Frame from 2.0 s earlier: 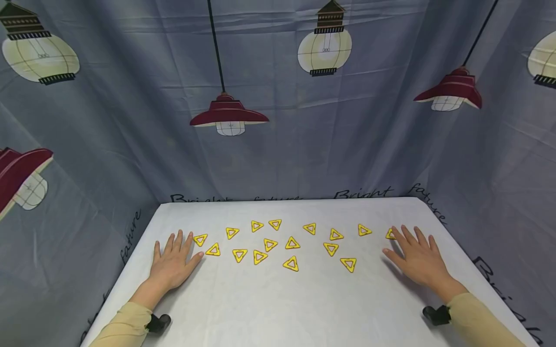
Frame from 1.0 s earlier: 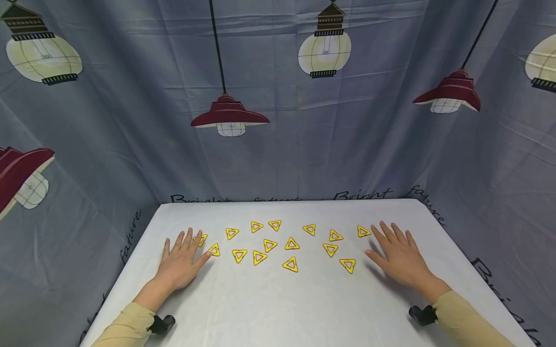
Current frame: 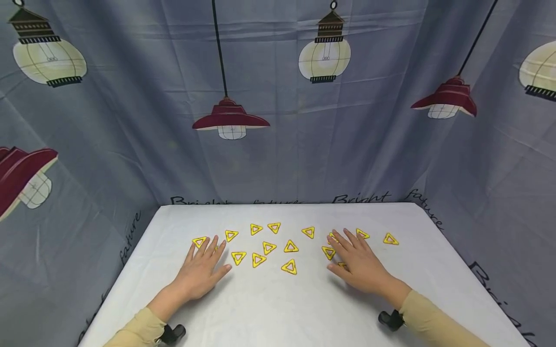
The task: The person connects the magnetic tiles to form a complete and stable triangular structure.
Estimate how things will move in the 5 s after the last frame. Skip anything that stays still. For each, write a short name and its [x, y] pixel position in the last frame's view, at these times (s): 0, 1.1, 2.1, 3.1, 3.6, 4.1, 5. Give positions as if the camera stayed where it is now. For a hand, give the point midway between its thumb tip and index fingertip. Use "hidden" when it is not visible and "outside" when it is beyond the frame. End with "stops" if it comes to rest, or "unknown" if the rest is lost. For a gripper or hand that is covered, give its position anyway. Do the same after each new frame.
yellow and red triangular magnetic tile: [290, 267] [290, 267] [298, 304] [300, 304] [303, 293] stops
yellow and red triangular magnetic tile: [238, 257] [238, 257] [238, 257] [236, 270] [254, 281] [261, 282] [261, 283]
left hand: [231, 255] [248, 269] [245, 270] [246, 284] [263, 293] [267, 289] [270, 284]
right hand: [333, 253] [296, 285] [309, 312] [309, 311] [310, 301] [309, 301] [308, 295]

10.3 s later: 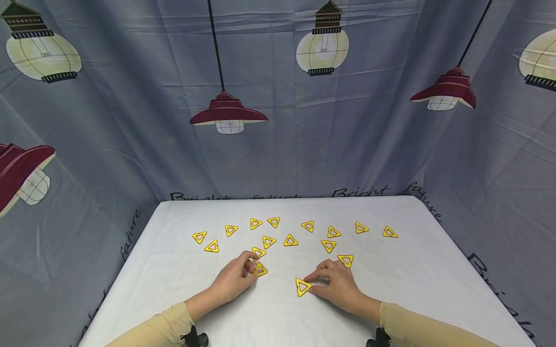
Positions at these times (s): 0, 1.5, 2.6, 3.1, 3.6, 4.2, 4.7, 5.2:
yellow and red triangular magnetic tile: [261, 270] [260, 274] [262, 277] [270, 276] [284, 279] [289, 281] stops
left hand: [262, 269] [269, 279] [268, 280] [276, 281] [291, 283] [297, 285] stops

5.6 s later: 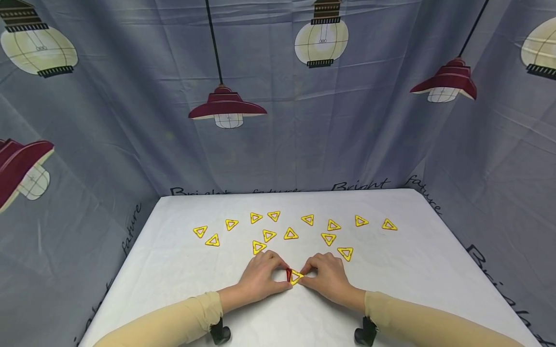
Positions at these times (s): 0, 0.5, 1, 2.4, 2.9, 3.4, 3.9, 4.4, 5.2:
yellow and red triangular magnetic tile: [346, 254] [346, 254] [345, 252] [344, 251] [341, 250] [335, 251] [330, 250] [320, 252] [318, 248]
right hand: [306, 280] [310, 274] [353, 252] [354, 253] [351, 253] [347, 253] [341, 253] [330, 256] [324, 249]

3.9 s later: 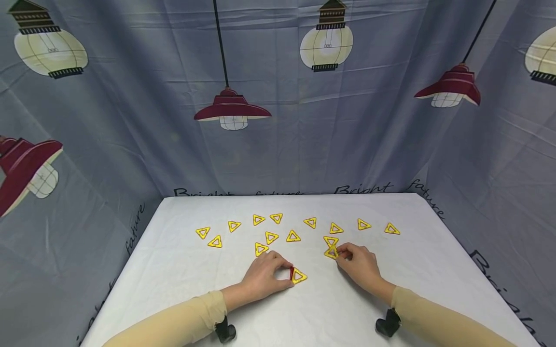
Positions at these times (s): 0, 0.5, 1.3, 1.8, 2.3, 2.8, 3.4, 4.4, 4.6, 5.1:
yellow and red triangular magnetic tile: [292, 274] [296, 271] [296, 271] [296, 271] [295, 270] [296, 267] [297, 265] stops
yellow and red triangular magnetic tile: [332, 253] [323, 254] [321, 251] [318, 255] [318, 256] [317, 258] [309, 263] stops
left hand: [298, 277] [302, 274] [302, 274] [302, 274] [302, 274] [302, 270] stops
right hand: [343, 256] [332, 259] [326, 252] [321, 259] [323, 258] [322, 262] [313, 265] stops

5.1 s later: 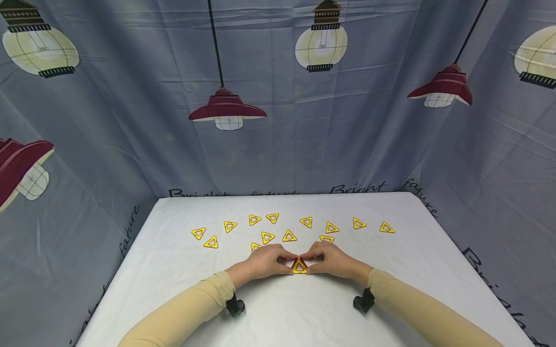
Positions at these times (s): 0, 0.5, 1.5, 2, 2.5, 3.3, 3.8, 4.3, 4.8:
right hand: [307, 266] [307, 266] [307, 268] [308, 269] [309, 266] [304, 264] [304, 265] [320, 249] [333, 243]

